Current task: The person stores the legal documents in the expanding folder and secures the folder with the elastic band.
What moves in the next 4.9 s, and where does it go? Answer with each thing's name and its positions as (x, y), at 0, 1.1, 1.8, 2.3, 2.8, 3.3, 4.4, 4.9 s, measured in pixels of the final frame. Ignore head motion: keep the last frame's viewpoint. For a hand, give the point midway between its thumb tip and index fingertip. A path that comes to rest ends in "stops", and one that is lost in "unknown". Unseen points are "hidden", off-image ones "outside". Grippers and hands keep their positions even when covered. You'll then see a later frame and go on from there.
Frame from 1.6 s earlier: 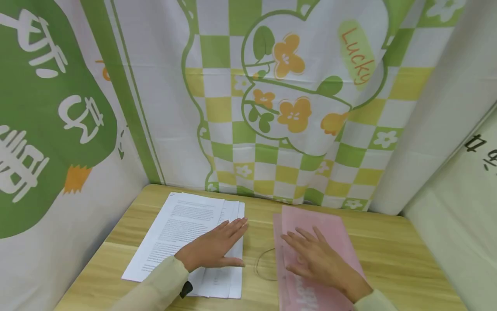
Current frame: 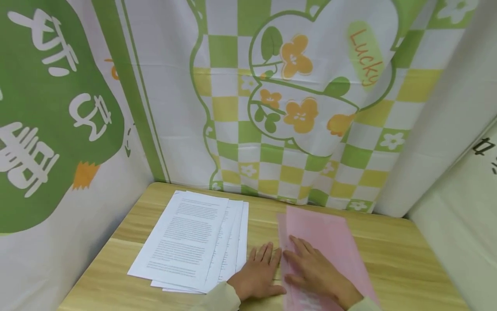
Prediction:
left hand: (286, 268) (287, 269) (287, 269) (288, 271) (277, 261) (222, 240) (167, 245) (165, 244)
right hand: (287, 262) (301, 245) (326, 250) (332, 247) stops

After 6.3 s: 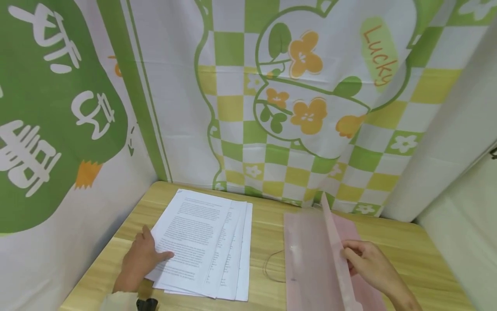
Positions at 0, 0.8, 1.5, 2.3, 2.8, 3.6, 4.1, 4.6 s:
stapled printed document: (189, 238) (190, 236) (191, 239) (186, 241) (199, 234) (234, 241) (242, 242) (249, 246)
left hand: (163, 239) (170, 241) (167, 237) (156, 239) (166, 236) (202, 234) (211, 232) (219, 231)

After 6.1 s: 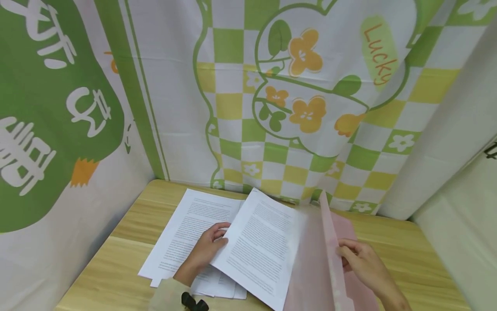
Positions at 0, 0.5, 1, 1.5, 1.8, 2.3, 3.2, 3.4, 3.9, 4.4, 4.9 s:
stapled printed document: (263, 246) (270, 251) (274, 254) (278, 252) (281, 252) (278, 250) (299, 258) (298, 257) (300, 259) (305, 259) (307, 259)
left hand: (234, 230) (241, 241) (246, 245) (251, 248) (255, 247) (252, 245) (279, 255) (274, 247) (272, 251) (282, 253) (289, 257)

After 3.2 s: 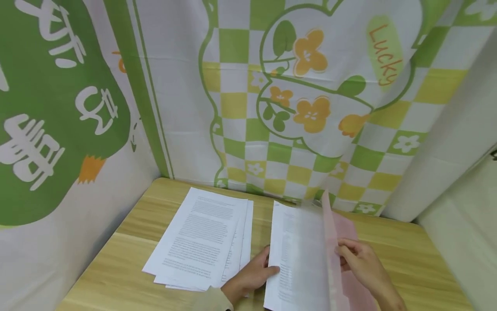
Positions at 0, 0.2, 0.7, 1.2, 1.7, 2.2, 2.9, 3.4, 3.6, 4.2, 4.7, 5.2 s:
stapled printed document: (301, 257) (301, 257) (302, 258) (307, 258) (310, 259) stops
left hand: (282, 254) (276, 246) (274, 250) (284, 252) (292, 256) (294, 256) (281, 264) (214, 238) (188, 235) (177, 242) stops

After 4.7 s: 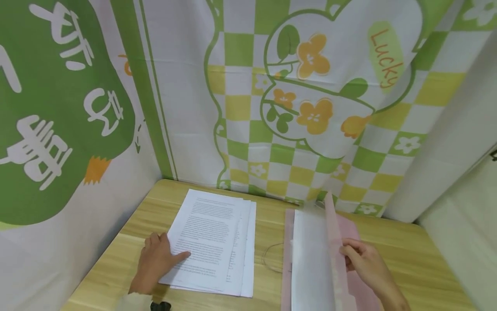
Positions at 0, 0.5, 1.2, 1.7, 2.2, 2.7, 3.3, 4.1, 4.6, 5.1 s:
stapled printed document: (198, 238) (198, 238) (202, 239) (196, 238) (199, 240) (199, 238) (209, 231) (240, 241) (251, 244) (256, 245)
left hand: (181, 245) (180, 244) (180, 236) (177, 235) (174, 238) (171, 242) (179, 240) (208, 240) (219, 240) (225, 239)

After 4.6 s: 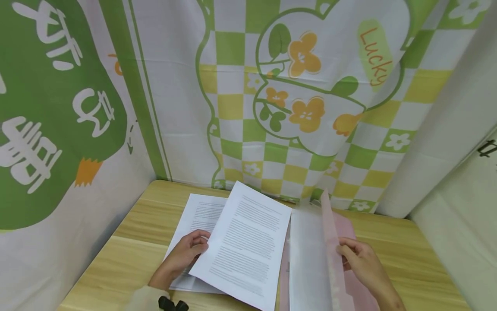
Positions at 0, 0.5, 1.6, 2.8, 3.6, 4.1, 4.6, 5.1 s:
stapled printed document: (245, 243) (251, 244) (264, 243) (269, 243) (275, 247) (282, 251) (285, 254) (286, 258)
left hand: (214, 240) (220, 239) (230, 233) (235, 233) (242, 239) (249, 251) (255, 254) (259, 252)

